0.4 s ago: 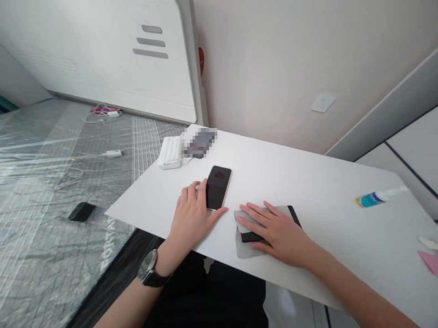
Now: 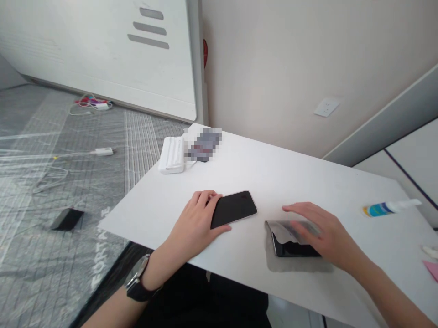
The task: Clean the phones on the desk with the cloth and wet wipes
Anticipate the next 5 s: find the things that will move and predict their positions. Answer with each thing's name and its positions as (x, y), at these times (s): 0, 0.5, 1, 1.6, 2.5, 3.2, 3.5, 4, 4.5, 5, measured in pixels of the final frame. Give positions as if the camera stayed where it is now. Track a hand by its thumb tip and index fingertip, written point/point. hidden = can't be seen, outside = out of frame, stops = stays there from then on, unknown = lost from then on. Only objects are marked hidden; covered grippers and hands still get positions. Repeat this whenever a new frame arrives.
lilac smartphone: (230, 210) (253, 192) (251, 200) (252, 208) (255, 184) (254, 190) (252, 190) (235, 163) (233, 161) (239, 183)
clear phone case: (230, 210) (252, 193) (249, 201) (249, 208) (253, 186) (252, 190) (261, 193) (259, 181) (279, 176) (281, 177)
left hand: (226, 226)/(223, 198) (245, 197)/(259, 173) (239, 201)/(259, 178) (240, 206)/(258, 182) (245, 191)/(253, 164) (251, 208)/(255, 171) (252, 215)/(260, 172) (236, 170)/(248, 164) (225, 148)/(248, 159) (247, 178)/(248, 182)
right hand: (290, 224)/(281, 212) (273, 193)/(258, 183) (271, 210)/(256, 191) (273, 213)/(257, 198) (267, 207)/(262, 193) (272, 212)/(270, 205) (275, 216)/(264, 200) (281, 190)/(273, 185) (303, 173)/(297, 172) (291, 232)/(284, 217)

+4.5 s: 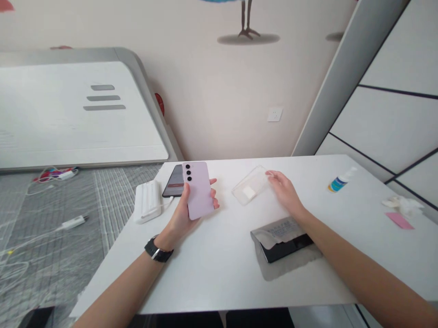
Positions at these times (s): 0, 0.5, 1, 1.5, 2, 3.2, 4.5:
lilac smartphone: (198, 190) (214, 206) (218, 222) (228, 213) (228, 215) (215, 237) (212, 244)
gray cleaning cloth: (281, 239) (281, 239) (283, 227) (286, 224) (274, 188) (210, 213) (211, 214)
left hand: (187, 182)/(216, 182) (219, 199)/(225, 201) (226, 218)/(225, 214) (229, 231)/(231, 200) (231, 228)/(233, 206) (215, 261)/(190, 227) (210, 260)/(192, 228)
right hand: (268, 176)/(265, 176) (273, 234)/(265, 222) (265, 223)/(260, 221) (257, 212)/(265, 218) (288, 164)/(275, 170) (218, 272)/(208, 232) (225, 245)/(216, 237)

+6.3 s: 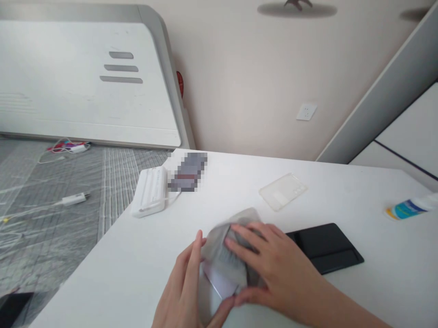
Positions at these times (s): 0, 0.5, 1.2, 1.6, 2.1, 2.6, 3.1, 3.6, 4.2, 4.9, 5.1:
lilac smartphone: (224, 275) (254, 229) (249, 235) (250, 230) (234, 257) (254, 227) (231, 263) (226, 276) (241, 254) (256, 230) (225, 282)
gray cleaning cloth: (231, 246) (231, 252) (222, 263) (228, 264) (249, 226) (231, 257) (245, 230) (240, 243) (239, 264) (231, 262) (238, 250)
left hand: (223, 282)/(201, 235) (223, 282)/(203, 234) (216, 291)/(202, 236) (223, 286)/(203, 236) (224, 284)/(205, 236) (224, 284)/(208, 237) (223, 284)/(207, 236) (225, 285)/(207, 238) (225, 284)/(209, 236) (219, 284)/(209, 237) (225, 283)/(210, 235)
right hand: (234, 321)/(225, 249) (234, 301)/(222, 250) outside/(212, 281) outside/(221, 257) (238, 287)/(235, 229) outside/(223, 250) (242, 285)/(237, 238) (240, 295)/(237, 235) (242, 313)/(232, 261) outside/(222, 259) outside/(226, 246)

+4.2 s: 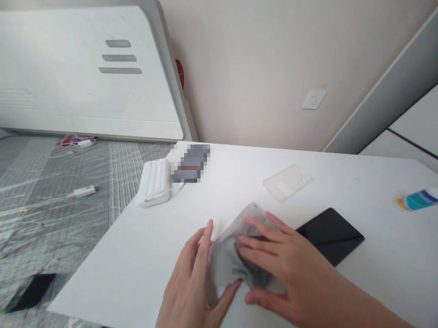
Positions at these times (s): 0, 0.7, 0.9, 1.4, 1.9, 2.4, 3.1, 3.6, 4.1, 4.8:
lilac smartphone: (243, 242) (259, 220) (228, 268) (232, 256) (257, 222) (257, 221) (231, 255) (258, 221) (229, 255) (221, 275)
gray cleaning cloth: (241, 251) (233, 250) (240, 239) (248, 229) (231, 256) (236, 256) (249, 226) (232, 258) (248, 230) (240, 245)
left hand: (228, 270)/(211, 226) (223, 271)/(211, 226) (227, 269)/(212, 225) (226, 269)/(210, 225) (216, 275)/(209, 227) (221, 272)/(211, 225) (224, 271)/(208, 225) (226, 271)/(212, 225) (226, 272)/(210, 225) (225, 276)/(211, 225)
right hand: (244, 297)/(234, 249) (241, 327)/(224, 247) (238, 317)/(228, 235) (236, 301)/(232, 230) outside/(226, 253) (237, 326)/(226, 250) (238, 295)/(233, 229) (238, 322)/(225, 243) (233, 297)/(230, 231) (234, 304)/(230, 233)

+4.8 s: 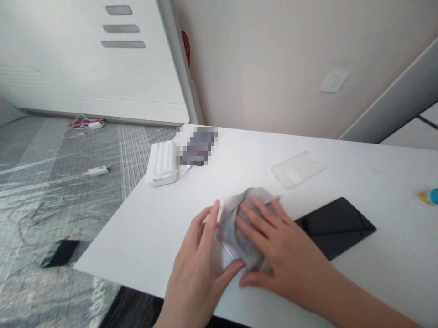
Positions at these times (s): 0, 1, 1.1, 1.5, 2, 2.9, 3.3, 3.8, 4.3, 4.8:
lilac smartphone: (227, 251) (263, 207) (266, 203) (262, 190) (233, 255) (236, 236) (232, 255) (268, 195) (231, 244) (265, 203)
gray cleaning cloth: (246, 226) (247, 228) (240, 237) (244, 227) (246, 223) (255, 209) (246, 223) (243, 229) (248, 226) (240, 236)
right hand: (239, 277)/(236, 215) (243, 283)/(239, 215) (243, 289)/(234, 221) (243, 277)/(237, 217) (245, 286)/(238, 215) (244, 268)/(241, 208) (241, 286)/(235, 219) (242, 282)/(233, 223) (240, 285)/(235, 216) (240, 294)/(228, 229)

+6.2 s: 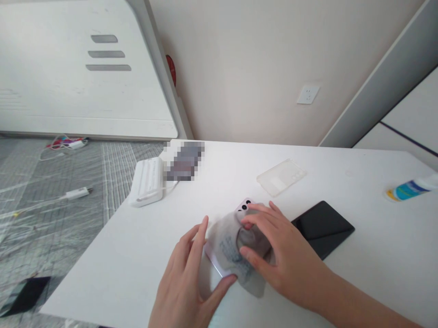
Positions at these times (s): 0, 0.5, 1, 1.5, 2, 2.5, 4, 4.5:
lilac smartphone: (240, 228) (221, 259) (221, 260) (223, 260) (255, 214) (225, 251) (228, 245) hidden
gray cleaning cloth: (237, 249) (237, 230) (238, 234) (237, 231) (230, 248) (249, 228) (248, 221) (222, 251)
left hand: (224, 265)/(207, 221) (225, 265)/(207, 221) (225, 266)/(207, 222) (223, 267)/(206, 223) (224, 267)/(206, 223) (226, 267)/(205, 221) (223, 267)/(213, 236) (212, 276)/(227, 262)
right hand: (244, 250)/(240, 230) (239, 261)/(236, 215) (245, 244)/(244, 213) (231, 299)/(226, 229) (235, 326)/(225, 235) (242, 289)/(242, 227) (238, 260)/(246, 208) (226, 311)/(213, 242)

